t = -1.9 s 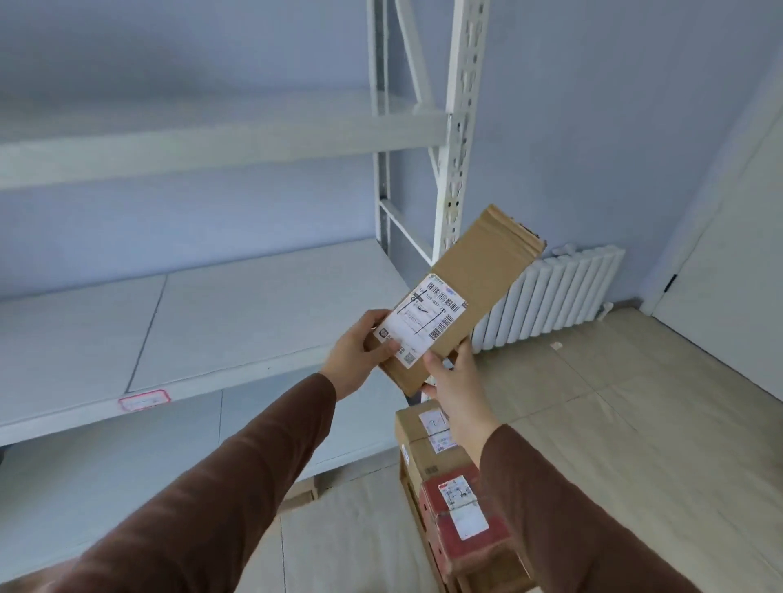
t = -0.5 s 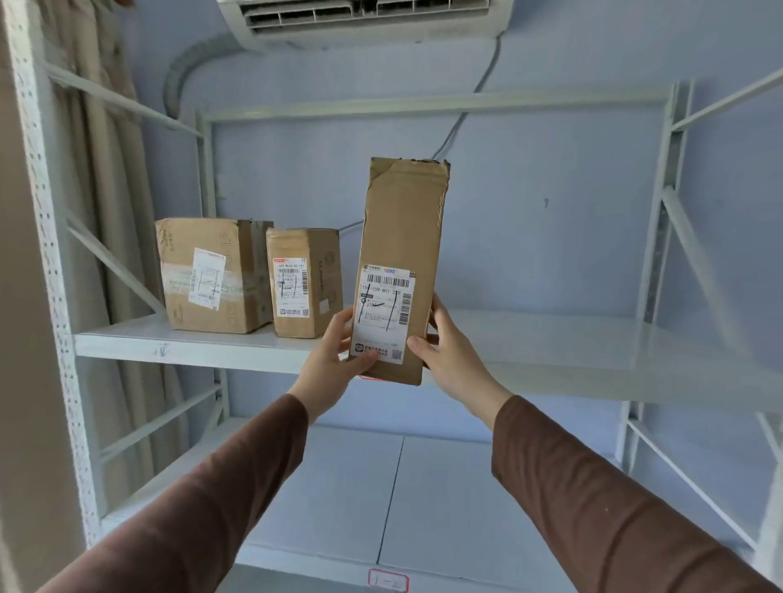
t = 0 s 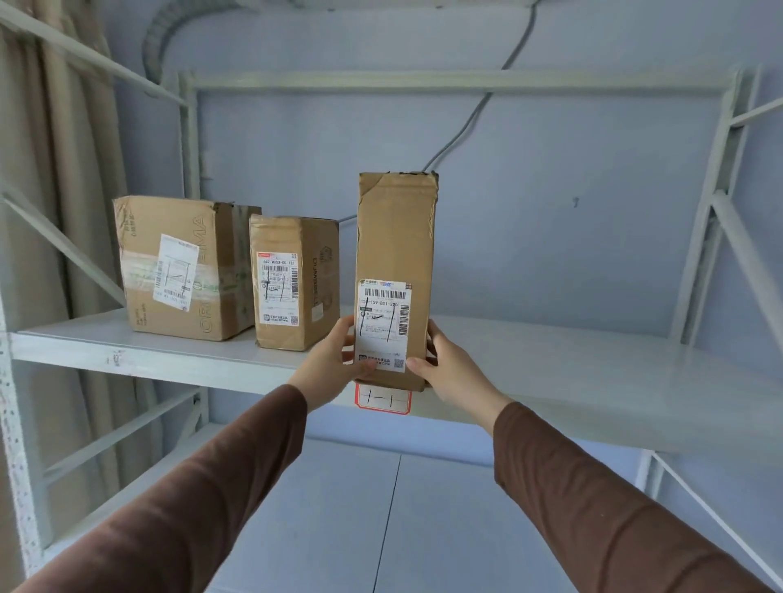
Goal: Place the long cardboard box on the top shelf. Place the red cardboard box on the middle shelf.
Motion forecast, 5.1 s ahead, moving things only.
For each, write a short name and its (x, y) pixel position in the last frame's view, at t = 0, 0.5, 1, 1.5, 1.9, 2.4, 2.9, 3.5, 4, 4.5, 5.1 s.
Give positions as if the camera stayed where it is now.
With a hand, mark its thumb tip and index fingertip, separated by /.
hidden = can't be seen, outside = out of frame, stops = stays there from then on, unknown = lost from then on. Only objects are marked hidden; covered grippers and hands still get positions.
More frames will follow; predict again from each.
left hand: (374, 362)/(364, 323) (374, 342)/(367, 313) (376, 340)/(370, 312) (376, 343)/(364, 305) (377, 349)/(343, 304) (420, 435)/(391, 370) outside outside outside outside outside
right hand: (407, 359)/(415, 322) (398, 340)/(411, 311) (398, 340)/(411, 311) (397, 345)/(413, 317) (400, 352)/(432, 316) (447, 424)/(469, 374) outside outside outside outside outside

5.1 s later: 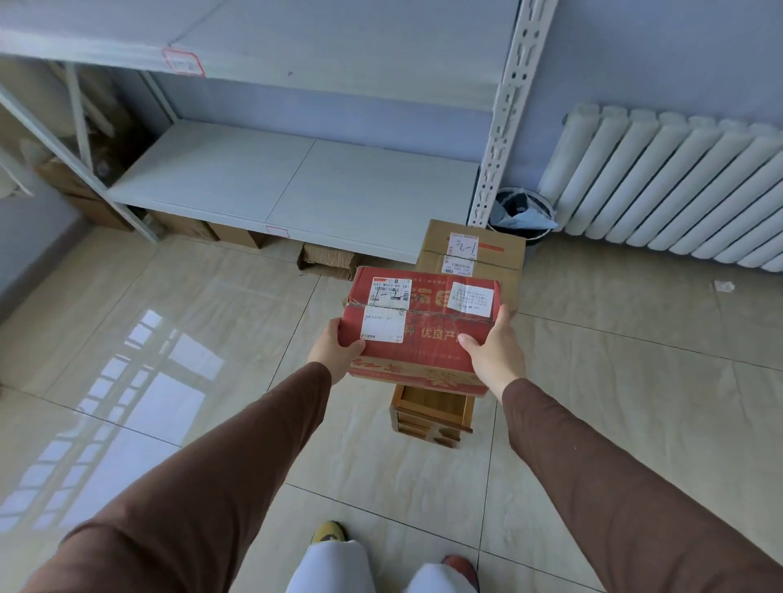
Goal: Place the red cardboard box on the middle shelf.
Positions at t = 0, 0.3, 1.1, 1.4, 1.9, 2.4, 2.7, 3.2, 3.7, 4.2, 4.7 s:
red printed cardboard box: (420, 328) (356, 221) (253, 24) (248, 29) (251, 38) (264, 44) (268, 42) (275, 26) (275, 21) (259, 4) (259, 4)
left hand: (363, 340)/(347, 322) (248, 235)/(226, 212) (125, 33)/outside (131, 31)/outside (128, 29)/outside (154, 24)/(145, 11) (161, 19)/(154, 4) (177, 8)/outside (176, 6)/outside (206, 38)/(187, 2) (335, 116)/(327, 83)
right hand: (462, 332)/(500, 304) (392, 203)/(452, 153) outside outside (212, 8)/outside (227, 20)/(261, 3) (234, 17)/(263, 2) (243, 0)/outside (242, 0)/outside (253, 38)/(296, 16) (367, 130)/(410, 118)

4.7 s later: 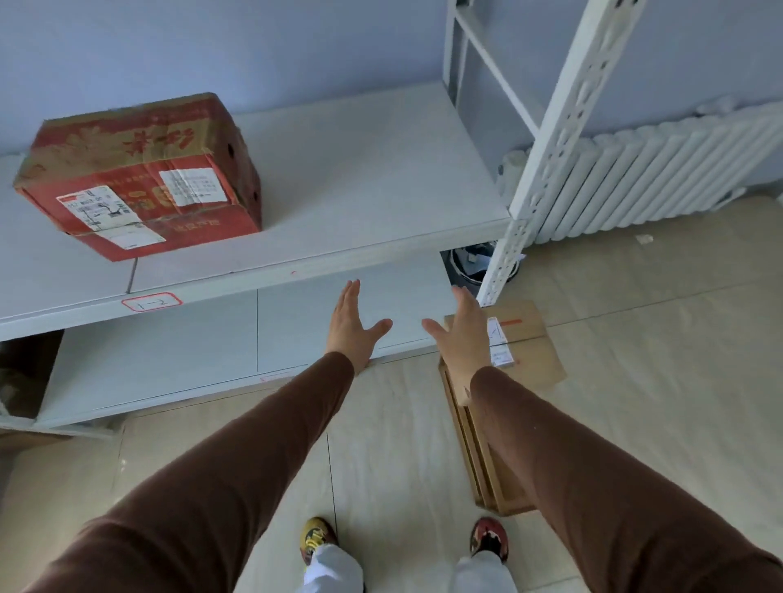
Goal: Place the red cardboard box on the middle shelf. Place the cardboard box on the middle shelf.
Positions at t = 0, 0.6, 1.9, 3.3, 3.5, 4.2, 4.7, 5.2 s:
brown cardboard box with red stripe: (514, 348) (514, 348) (324, 383) outside outside outside outside outside
left hand: (388, 319)/(355, 281) (478, 364)/(448, 345) (281, 456)/(242, 422) outside outside outside outside outside
right hand: (425, 318)/(454, 286) (538, 350)/(558, 331) (376, 408)/(406, 372) outside outside outside outside outside

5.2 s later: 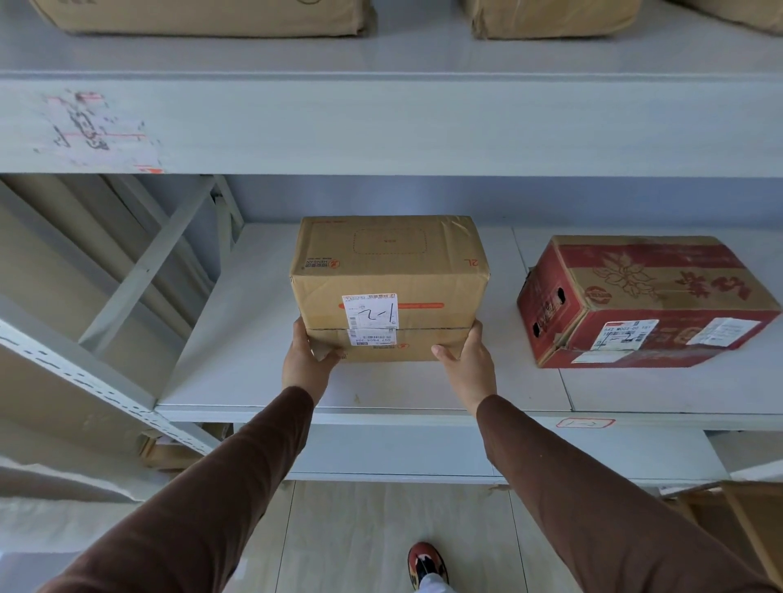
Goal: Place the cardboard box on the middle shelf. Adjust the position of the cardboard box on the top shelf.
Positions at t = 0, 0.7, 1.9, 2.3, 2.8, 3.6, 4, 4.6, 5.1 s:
brown cardboard box with red stripe: (389, 289) (401, 299) stops
large cardboard box with green-printed tape: (202, 16) (202, 16) outside outside outside stops
small narrow cardboard box: (553, 17) (553, 17) (553, 17) (553, 17) (553, 17) outside outside outside outside
left hand: (339, 350)/(315, 320) (328, 353)/(265, 285) outside outside outside outside outside outside outside
right hand: (436, 346)/(459, 326) (407, 349)/(452, 287) outside outside outside outside outside outside outside

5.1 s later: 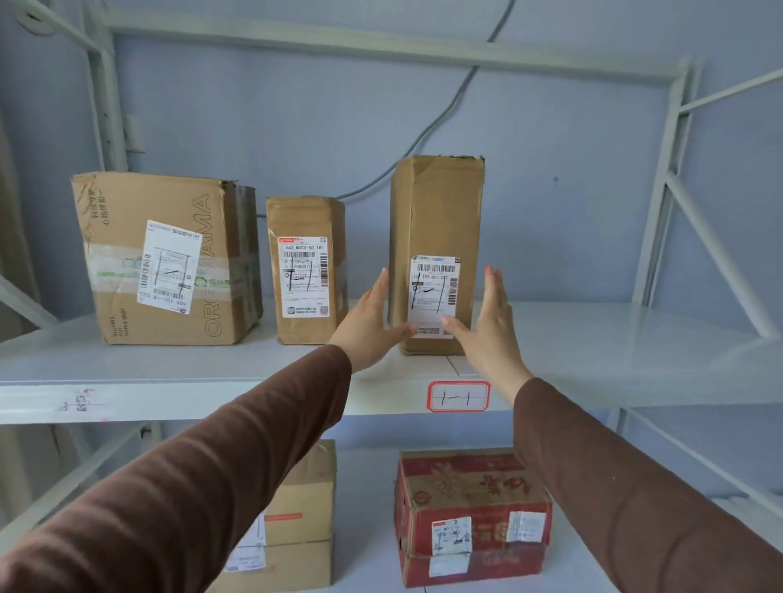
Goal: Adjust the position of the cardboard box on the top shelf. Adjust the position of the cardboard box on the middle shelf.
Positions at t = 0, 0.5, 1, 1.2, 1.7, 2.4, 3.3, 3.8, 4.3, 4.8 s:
long tall cardboard box: (437, 253) (426, 252) (424, 249) (421, 332) stops
red printed cardboard box: (472, 516) (472, 516) (472, 516) (472, 516) (472, 516) (459, 508) (457, 488) (468, 486) stops
brown cardboard box with red stripe: (288, 523) (288, 523) (288, 523) (288, 523) (288, 523) (288, 523) (288, 523) (288, 523) (265, 504) (267, 495)
left hand: (419, 328)/(385, 267) (423, 332)/(400, 282) (425, 329)/(394, 282) (447, 337)/(419, 277) (466, 514)/(461, 454) (441, 555)/(410, 507) (425, 531)/(392, 489) (359, 569)/(325, 519) (209, 581)/(175, 557) (213, 547)/(194, 521)
right hand: (444, 318)/(492, 267) (439, 325)/(452, 285) (441, 319)/(467, 280) (462, 330)/(485, 284) (536, 485)/(528, 453) (528, 539)/(540, 503) (511, 518)/(534, 489) (399, 555)/(413, 503) (302, 548)/(335, 503) (304, 528)/(330, 501)

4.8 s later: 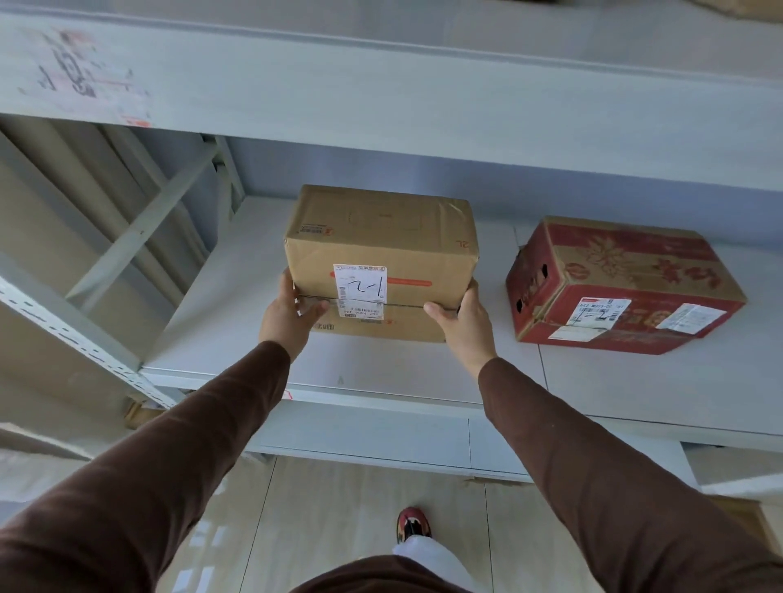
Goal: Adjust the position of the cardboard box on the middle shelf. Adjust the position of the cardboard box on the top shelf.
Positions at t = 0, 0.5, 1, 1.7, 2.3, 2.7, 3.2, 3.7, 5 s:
left hand: (326, 304)/(300, 275) (326, 290)/(301, 260) (298, 345)/(244, 306) unknown
right hand: (426, 303)/(453, 278) (423, 286)/(453, 263) (390, 327)/(438, 282) unknown

